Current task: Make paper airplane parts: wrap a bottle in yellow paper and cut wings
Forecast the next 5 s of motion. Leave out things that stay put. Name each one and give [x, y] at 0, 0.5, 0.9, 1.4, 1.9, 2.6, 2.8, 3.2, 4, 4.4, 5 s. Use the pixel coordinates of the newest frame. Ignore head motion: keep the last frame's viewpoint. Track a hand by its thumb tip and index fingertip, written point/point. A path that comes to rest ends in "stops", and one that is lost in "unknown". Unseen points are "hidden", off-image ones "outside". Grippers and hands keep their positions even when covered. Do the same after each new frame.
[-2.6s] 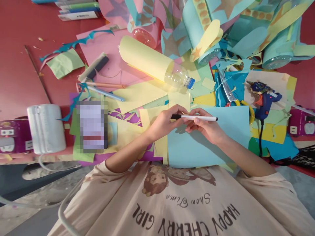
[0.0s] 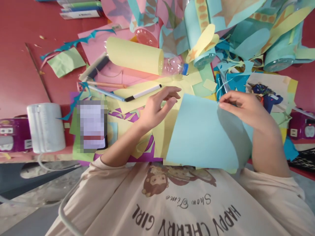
large light blue paper sheet: [208, 133] [192, 126] [193, 130] [191, 134] [191, 135] [192, 135] [191, 135] [192, 135] [192, 138] stops
left hand: [174, 98]/[181, 92] [171, 94]/[164, 79] [179, 103]/[183, 102] [186, 111]/[187, 97] [180, 104]/[181, 105] [179, 103]/[180, 102] [178, 107]/[180, 99] [177, 104]/[179, 100] [177, 105]/[179, 99] [178, 104]/[180, 102] [171, 101]/[168, 108]
right hand: [217, 105]/[218, 107] [200, 101]/[202, 105] [204, 98]/[209, 103] [185, 98]/[186, 95] [192, 109]/[189, 103] [191, 108]/[190, 105] [190, 109]/[190, 106] [191, 109]/[189, 106] [192, 108]/[188, 106] [191, 109]/[189, 111] [191, 107]/[191, 110]

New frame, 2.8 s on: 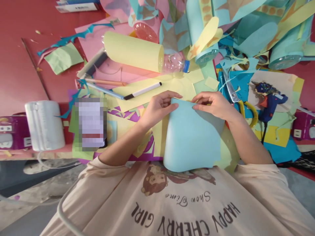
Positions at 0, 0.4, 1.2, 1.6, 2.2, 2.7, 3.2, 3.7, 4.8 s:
large light blue paper sheet: [192, 135] [192, 135] [193, 138] [192, 139] [190, 138] [191, 138] [189, 136] [191, 139] [208, 113]
left hand: [179, 105]/[181, 98] [177, 102]/[179, 99] [178, 103]/[180, 98] [178, 103]/[180, 100] [171, 100]/[168, 107] [172, 99]/[165, 108] [174, 102]/[159, 109] [179, 106]/[167, 115] [176, 103]/[165, 112]
right hand: [191, 108]/[191, 105] [192, 108]/[190, 105] [193, 107]/[189, 105] [192, 108]/[190, 110] [192, 106]/[192, 109] [193, 105]/[193, 108] [195, 105]/[196, 106] [189, 110]/[178, 104] [234, 72]/[227, 69]

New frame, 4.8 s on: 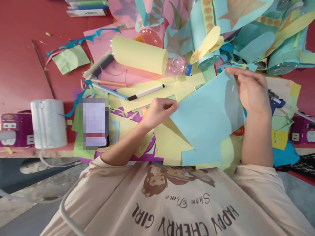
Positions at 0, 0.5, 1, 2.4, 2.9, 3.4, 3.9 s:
large light blue paper sheet: [209, 115] [224, 92] hidden [189, 95] [185, 96] [164, 74] [206, 68]
left hand: [178, 105]/[167, 113] [176, 100]/[177, 108] [180, 100]/[187, 108] [150, 91]/[175, 98] [167, 127]/[167, 123] [148, 101]/[155, 106] [148, 101]/[156, 96]
right hand: [235, 77]/[227, 74] [266, 65]/[278, 53] unknown

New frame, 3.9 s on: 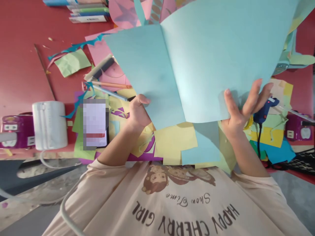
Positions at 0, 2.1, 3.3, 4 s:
large light blue paper sheet: [202, 69] [175, 69] [171, 67] [171, 67]
scissors with red and yellow handles: [249, 122] [247, 121] [207, 129] [206, 129]
left hand: [148, 101]/[155, 96] [152, 94]/[156, 89] [148, 93]/[152, 87] [148, 94]/[154, 89]
right hand: [217, 106]/[219, 91] [273, 136]/[233, 130] [214, 138]/[205, 138] [213, 139]/[202, 134]

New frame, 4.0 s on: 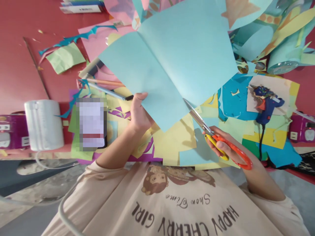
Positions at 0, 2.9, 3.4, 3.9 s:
large light blue paper sheet: [172, 64] [180, 71] [181, 74] [183, 74]
left hand: [147, 93]/[153, 88] [157, 101]/[163, 96] [159, 105]/[163, 95] [159, 107]/[162, 95]

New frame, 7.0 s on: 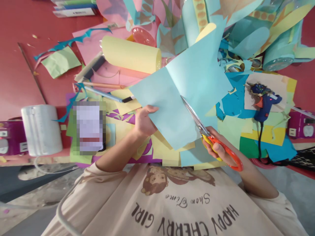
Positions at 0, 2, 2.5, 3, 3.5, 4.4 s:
large light blue paper sheet: [185, 90] [187, 97] [187, 97] [187, 97] [189, 99] [190, 101]
scissors with red and yellow handles: [205, 131] [206, 131] [205, 130] [206, 130] [203, 125] [204, 125]
left hand: [156, 109]/[161, 97] [170, 106]/[167, 104] [168, 106]/[168, 104] [169, 106]/[167, 104] [171, 108]/[169, 103] [173, 110]/[172, 105]
right hand: [211, 142]/[202, 140] [210, 141]/[203, 139] [211, 142]/[200, 137] [218, 142]/[206, 141] [213, 136]/[201, 135] [215, 136]/[201, 135]

